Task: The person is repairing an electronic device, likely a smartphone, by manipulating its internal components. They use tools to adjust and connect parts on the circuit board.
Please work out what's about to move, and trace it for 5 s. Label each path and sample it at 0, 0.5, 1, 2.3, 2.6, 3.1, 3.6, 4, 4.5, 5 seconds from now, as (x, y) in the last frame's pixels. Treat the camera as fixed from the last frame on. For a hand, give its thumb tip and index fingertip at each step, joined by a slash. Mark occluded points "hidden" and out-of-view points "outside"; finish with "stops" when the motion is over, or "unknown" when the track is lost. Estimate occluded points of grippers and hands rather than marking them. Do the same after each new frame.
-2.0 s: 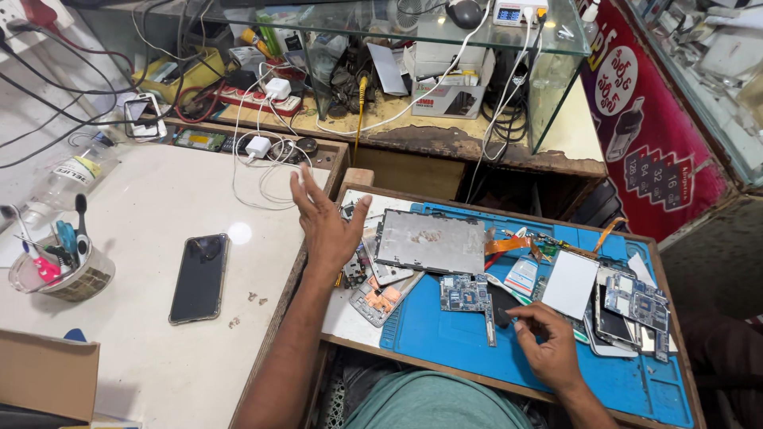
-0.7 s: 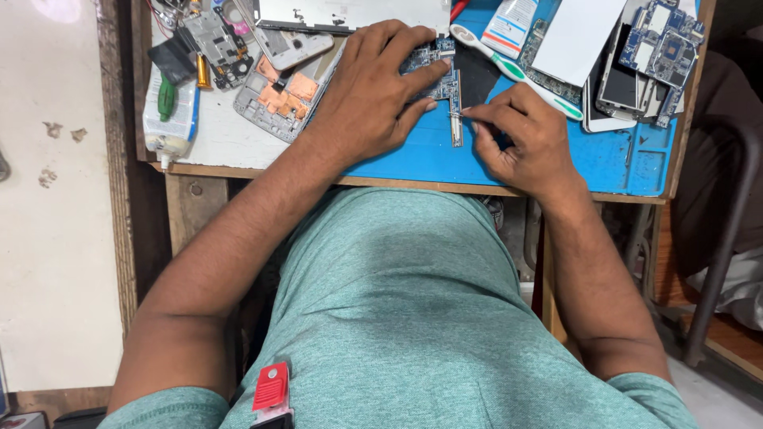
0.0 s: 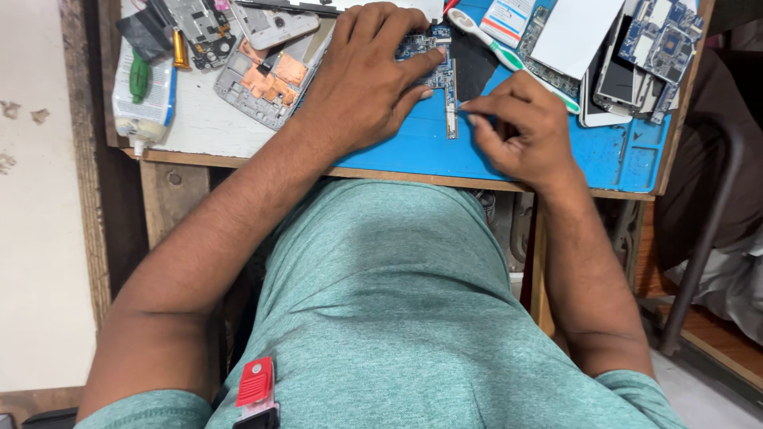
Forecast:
left hand: (425, 95)/(433, 60) (426, 92)/(435, 55) (424, 106)/(436, 73) (404, 123)/(414, 88) (412, 125)/(423, 91) (406, 135)/(415, 101) (409, 135)/(420, 100) (413, 134)/(424, 99) (429, 154)/(445, 123) (415, 133)/(435, 108)
right hand: (475, 120)/(468, 110) (471, 127)/(464, 116) (474, 126)/(474, 116) (452, 140)/(448, 124) (453, 142)/(451, 128) (446, 146)/(444, 133) (447, 145)/(444, 129) (450, 144)/(443, 126) (465, 172)/(460, 154) (486, 171)/(478, 160)

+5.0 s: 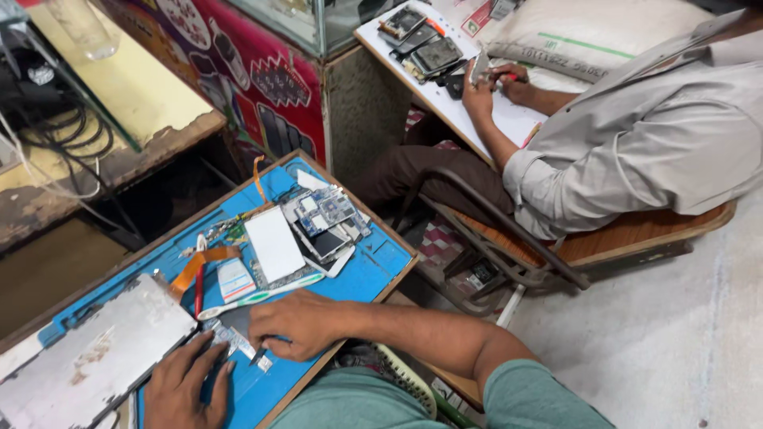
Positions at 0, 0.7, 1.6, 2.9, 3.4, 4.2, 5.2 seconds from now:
blue circuit board with a long narrow arm: (227, 342) (201, 382) (204, 370) (193, 365) (192, 369) (170, 351) (174, 345)
left hand: (229, 367)/(223, 345) (221, 388)/(174, 358) (209, 399)/(170, 370) (202, 379)/(201, 364) (189, 380)/(173, 357) (186, 355)/(178, 353) (194, 351)/(184, 350)
right hand: (274, 349)/(263, 349) (263, 354)/(258, 350) (265, 365)/(258, 366) (252, 357)/(240, 358) (242, 348)/(233, 345) (234, 347)/(223, 344) (244, 335)/(232, 346)

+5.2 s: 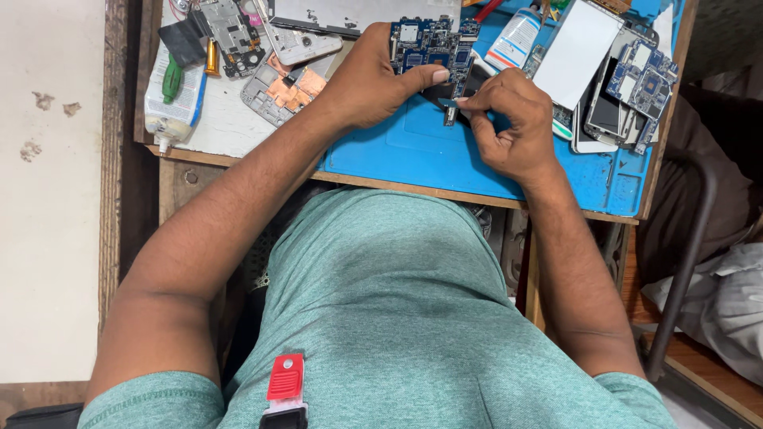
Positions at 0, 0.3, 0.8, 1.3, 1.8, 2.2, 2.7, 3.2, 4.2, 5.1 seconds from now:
blue circuit board with a long narrow arm: (433, 48) (434, 46) (433, 45) (433, 38) (430, 54) (421, 58) (420, 54) (420, 54) (431, 28) (420, 60)
left hand: (443, 74)/(430, 63) (443, 75)/(431, 60) (442, 73)/(429, 60) (443, 67)/(426, 54) (439, 77)/(435, 68) (433, 77)/(433, 62) (430, 78)/(427, 69) (431, 78)/(427, 70) (431, 85)/(425, 66) (429, 86)/(424, 72)
right hand: (479, 110)/(468, 108) (476, 122)/(467, 122) (475, 101)/(469, 99) (474, 114)/(466, 116) (470, 106)/(470, 100) (464, 108)/(461, 106) (463, 120)/(458, 112) (461, 125)/(455, 117) (466, 118)/(457, 109) (458, 125)/(456, 116)

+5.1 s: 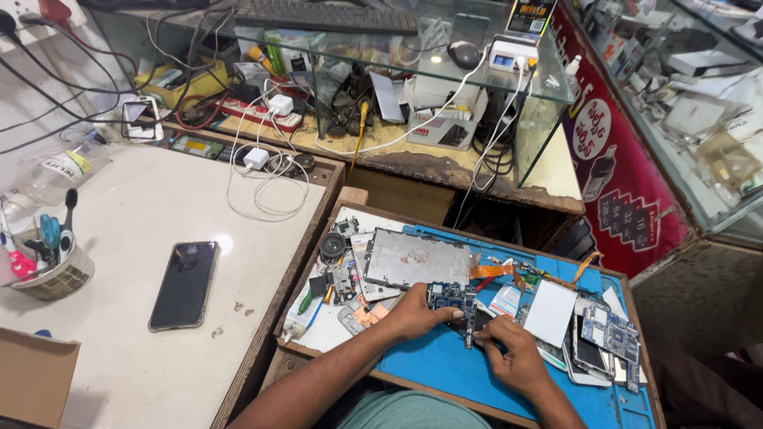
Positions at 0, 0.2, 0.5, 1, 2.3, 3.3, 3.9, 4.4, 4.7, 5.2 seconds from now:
right hand: (483, 345)/(480, 337) (483, 344)/(480, 339) (481, 340)/(480, 332) (483, 339)/(478, 331) (489, 333)/(486, 328) (490, 332)/(485, 327) (484, 329)/(482, 325) (478, 320)/(474, 313) (475, 328)/(472, 320) (475, 337)/(468, 330)

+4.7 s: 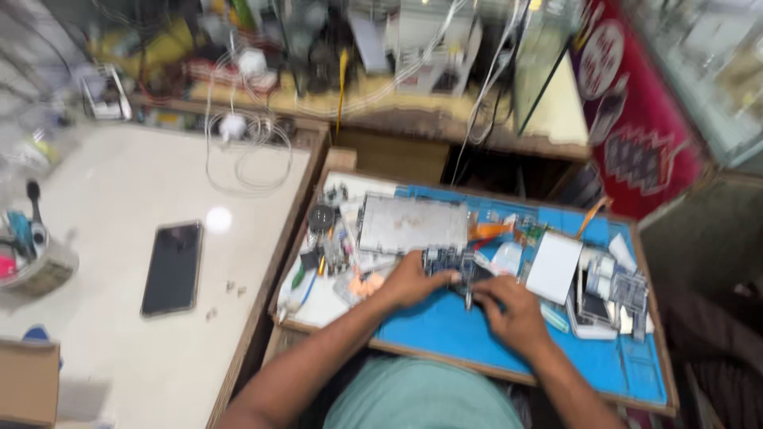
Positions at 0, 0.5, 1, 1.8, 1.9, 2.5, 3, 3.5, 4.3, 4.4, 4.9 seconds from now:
blue circuit board with a long narrow arm: (449, 265) (447, 269) (445, 268) (445, 267) (445, 266) (448, 265) (458, 271) (455, 266) (452, 273) (452, 275) (461, 279)
left hand: (454, 278)/(452, 269) (454, 283)/(452, 280) (454, 282)/(452, 280) (454, 281)/(452, 275) (454, 280)/(452, 275) (454, 259)/(456, 263) (469, 286)/(470, 273) (468, 286)/(464, 279) (458, 276)/(456, 278) (457, 274)/(455, 277) (459, 276)/(463, 279)
right hand: (479, 297)/(476, 289) (481, 305)/(473, 299) (481, 311)/(476, 305) (479, 315)/(478, 308) (479, 311)/(480, 303) (519, 278)/(520, 273) (497, 282)/(503, 276) (475, 287)/(479, 280) (488, 293)/(487, 289) (494, 290)/(488, 287) (474, 296)/(477, 297)

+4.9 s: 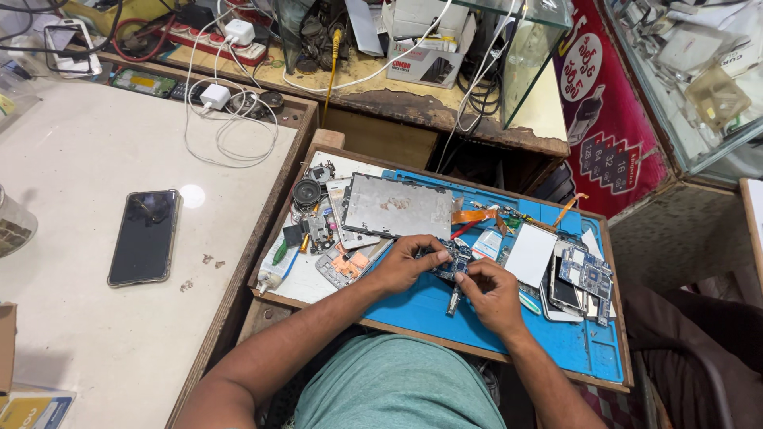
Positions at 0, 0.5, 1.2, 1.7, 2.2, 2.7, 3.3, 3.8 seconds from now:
blue circuit board with a long narrow arm: (447, 260) (449, 262) (448, 270) (454, 258) (460, 261) (449, 252) (439, 246) (438, 243)
left hand: (446, 257)/(449, 261) (374, 170)/(384, 176) (337, 135)/(333, 129) (397, 153)/(374, 109) (462, 241)/(459, 229) (445, 238)/(450, 246) (444, 238)/(446, 243) (438, 231)/(444, 238)
right hand: (458, 277)/(460, 279) (466, 276)/(469, 282) (466, 282)/(469, 286) (472, 273)/(470, 278) (476, 273)/(474, 277) (467, 277)/(468, 281) stops

